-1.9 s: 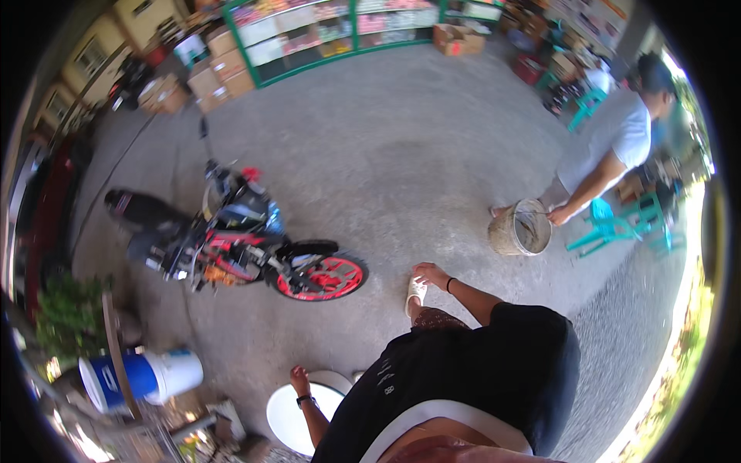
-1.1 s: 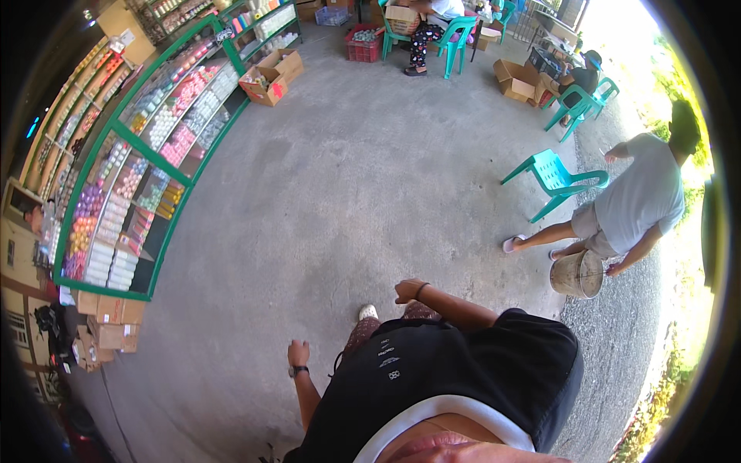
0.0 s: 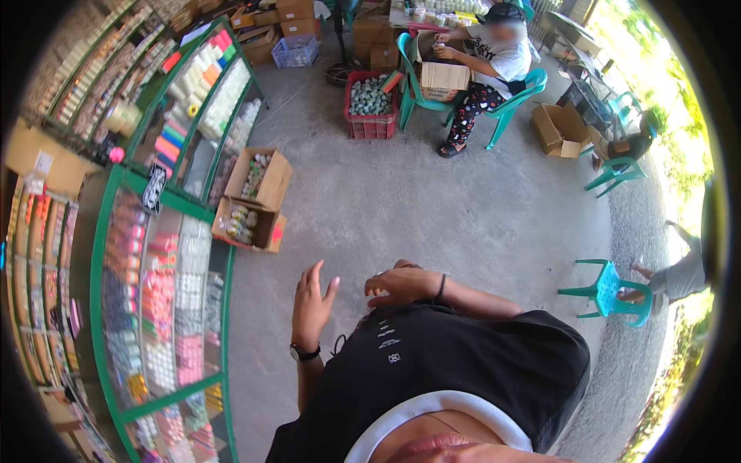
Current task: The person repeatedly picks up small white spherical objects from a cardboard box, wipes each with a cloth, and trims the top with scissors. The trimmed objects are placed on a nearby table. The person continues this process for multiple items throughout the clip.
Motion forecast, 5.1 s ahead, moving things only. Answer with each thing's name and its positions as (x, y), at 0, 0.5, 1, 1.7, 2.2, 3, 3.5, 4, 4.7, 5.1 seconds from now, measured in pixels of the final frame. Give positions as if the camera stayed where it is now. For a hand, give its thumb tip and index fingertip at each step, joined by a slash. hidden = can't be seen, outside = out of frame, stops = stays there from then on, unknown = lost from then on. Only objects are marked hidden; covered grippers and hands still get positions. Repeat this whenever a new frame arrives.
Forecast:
left hand: (334, 275)/(323, 270) (256, 117)/(249, 116) (258, 16)/(256, 9) outside outside outside outside outside outside outside
right hand: (371, 303)/(375, 293) (257, 105)/(259, 111) (253, 15)/(257, 23) outside outside outside outside outside stops

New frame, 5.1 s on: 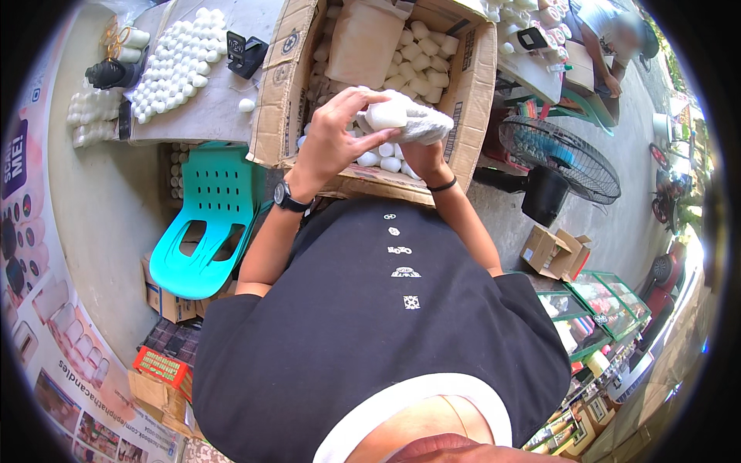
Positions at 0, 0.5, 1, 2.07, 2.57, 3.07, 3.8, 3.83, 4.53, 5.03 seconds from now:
white cloth: (424, 122) (395, 109) (403, 110) (398, 121) (401, 118) (437, 133) (448, 146) (448, 145) (399, 143) (409, 134)
small white candle: (387, 115) (404, 109) (418, 104) (409, 122) (414, 109) (405, 125) (373, 147) (375, 150) hidden hidden
left hand: (388, 131)/(386, 100) (394, 129)/(388, 74) (386, 129)/(382, 143) (383, 117)/(377, 118) (404, 136)/(400, 90) (411, 148)/(405, 101) (390, 155)/(386, 120) (394, 159)/(387, 123) (388, 174)/(393, 134) (393, 168)/(396, 137)
right hand: (423, 120)/(390, 99) (406, 112)/(383, 98) (437, 93)/(409, 85) (439, 103)/(404, 91) (430, 100)/(400, 85) (434, 126)/(396, 102) (425, 168)/(428, 143) (422, 169)/(427, 144) (397, 167)/(392, 134) (401, 151)/(408, 119)

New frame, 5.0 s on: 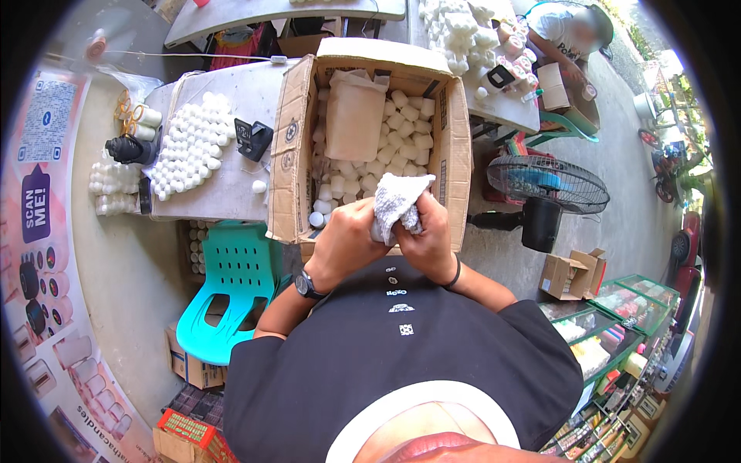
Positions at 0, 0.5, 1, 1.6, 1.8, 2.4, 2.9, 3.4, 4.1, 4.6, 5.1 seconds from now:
white cloth: (397, 203) (392, 214) (386, 213) stops
small white candle: hidden hidden (301, 236) (281, 245) (293, 239) (342, 208) (349, 195) (356, 201) (365, 208) (366, 199) (363, 184)
metal scissors: hidden hidden hidden (305, 215) (326, 177) (392, 222) (415, 230) (425, 232) (427, 210) (425, 203) (439, 216)
left hand: (390, 232)/(388, 207) (386, 241)/(379, 225) (323, 229)/(311, 231) (304, 233)/(293, 238) (321, 227)/(308, 231) (379, 225)/(357, 194) (389, 222)/(359, 179) (389, 217)/(359, 181) (380, 234)/(384, 193) (376, 222)/(381, 187) (370, 195)/(375, 165)
right hand: (393, 217)/(394, 191) (390, 221)/(387, 201) (328, 194)/(328, 190) (329, 185)/(321, 181) (344, 185)/(335, 176) (419, 233)/(399, 216) (443, 247)/(421, 240) (452, 246)/(436, 248) (482, 204)/(459, 190) (487, 195)/(450, 176) (464, 230)/(441, 220)

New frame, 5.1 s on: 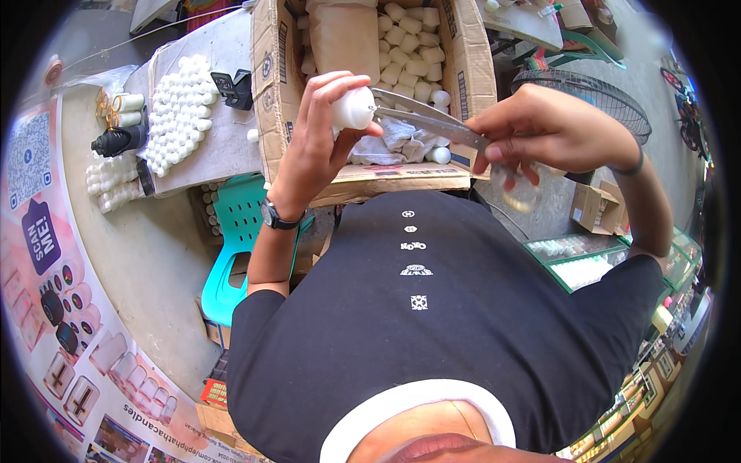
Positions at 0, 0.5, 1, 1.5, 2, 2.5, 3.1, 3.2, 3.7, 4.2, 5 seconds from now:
white cloth: (394, 142) (394, 142) (373, 144) (369, 107) (386, 117) (392, 96) (380, 103) (378, 101) (338, 92) (387, 103) (347, 88)
small white candle: (353, 108) (326, 98) (329, 88) (344, 100) (360, 113) (356, 101) (333, 114) (336, 111) (335, 107) (333, 104) (349, 113)
metal scissors: (463, 135) (419, 81) (402, 77) (402, 77) hidden hidden hidden hidden hidden hidden hidden
left hand: (367, 120)/(362, 79) (356, 108)/(318, 75) (355, 95)/(329, 81) (372, 114)/(361, 103) (376, 108)/(361, 99) (371, 97)/(356, 89) (368, 105)/(338, 98) (351, 106)/(341, 102) (306, 86)/(367, 84) (283, 90)/(345, 91) (344, 101)/(385, 94)
right hand: (498, 156)/(465, 144) (428, 91)/(418, 89) (398, 143)/(391, 135) (372, 121)/(380, 106) (380, 104)/(394, 96) (393, 86)/(409, 84) (388, 87)/(398, 92) (391, 87)/(397, 90) (369, 128)/(352, 107) (405, 110)/(400, 94) (389, 120)/(373, 96)

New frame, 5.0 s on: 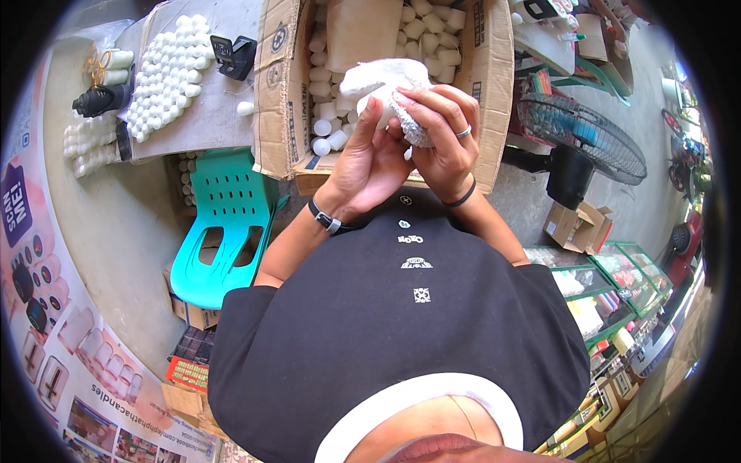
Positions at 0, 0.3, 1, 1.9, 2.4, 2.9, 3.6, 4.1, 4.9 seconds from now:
white cloth: (389, 88) (395, 95) (379, 81) (409, 147) (408, 140) (420, 135) (424, 127) (427, 103) (416, 116)
small white candle: (368, 108) (365, 109) (439, 98) (379, 107) (359, 109) (374, 109) (369, 110) (392, 122) (219, 123)
left hand: (369, 95)/(409, 94) (381, 98)/(380, 92) (464, 116)/(429, 87) (401, 117)/(379, 96) (363, 110)/(366, 98) (390, 122)/(353, 102) (385, 120)/(351, 101) (386, 145)/(385, 102) (229, 119)/(215, 117)
right hand: (409, 123)/(403, 97) (407, 115)/(413, 98) (444, 104)/(427, 87) (426, 125)/(402, 113) (447, 109)/(408, 102) (452, 104)/(418, 100) (463, 105)/(423, 97) (413, 98)/(425, 97) (454, 87)/(426, 88)

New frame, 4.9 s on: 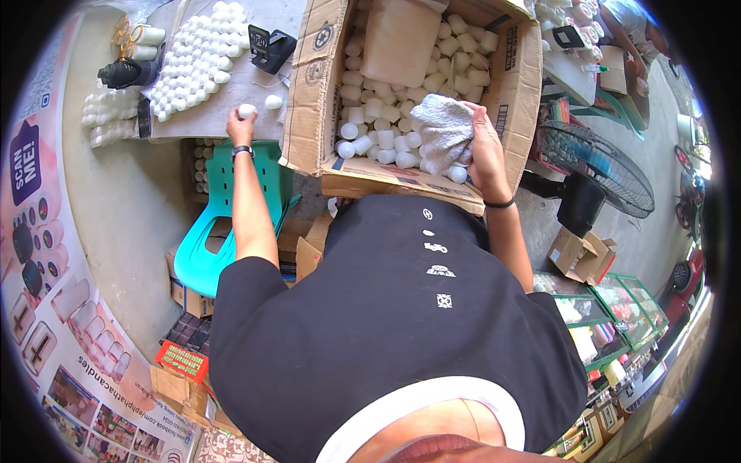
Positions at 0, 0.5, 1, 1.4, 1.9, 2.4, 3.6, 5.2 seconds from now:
white cloth: (445, 131) (445, 120) (462, 121) (454, 117) (458, 144) (455, 122) (431, 148) (431, 148)
small white candle: (247, 111) (265, 109) stops
small white candle: (273, 102) (273, 102) (263, 90) (322, 88) hidden hidden (391, 110) (394, 87)
metal scissors: hidden hidden hidden hidden hidden hidden (453, 87) (442, 159)
left hand: (257, 109)/(243, 104) (277, 110)/(263, 97) (275, 91)/(260, 84) (337, 103)/(319, 68) (432, 156)/(432, 110) (440, 182)/(440, 133) (395, 128)/(376, 85) (364, 65)/(381, 65)
right hand: (484, 108)/(457, 105) (484, 110)/(455, 103) (479, 127)/(462, 113) (445, 123)/(445, 97) (413, 142)/(424, 101) (438, 103)/(431, 93) (452, 102)/(456, 102) (457, 177)/(448, 173)

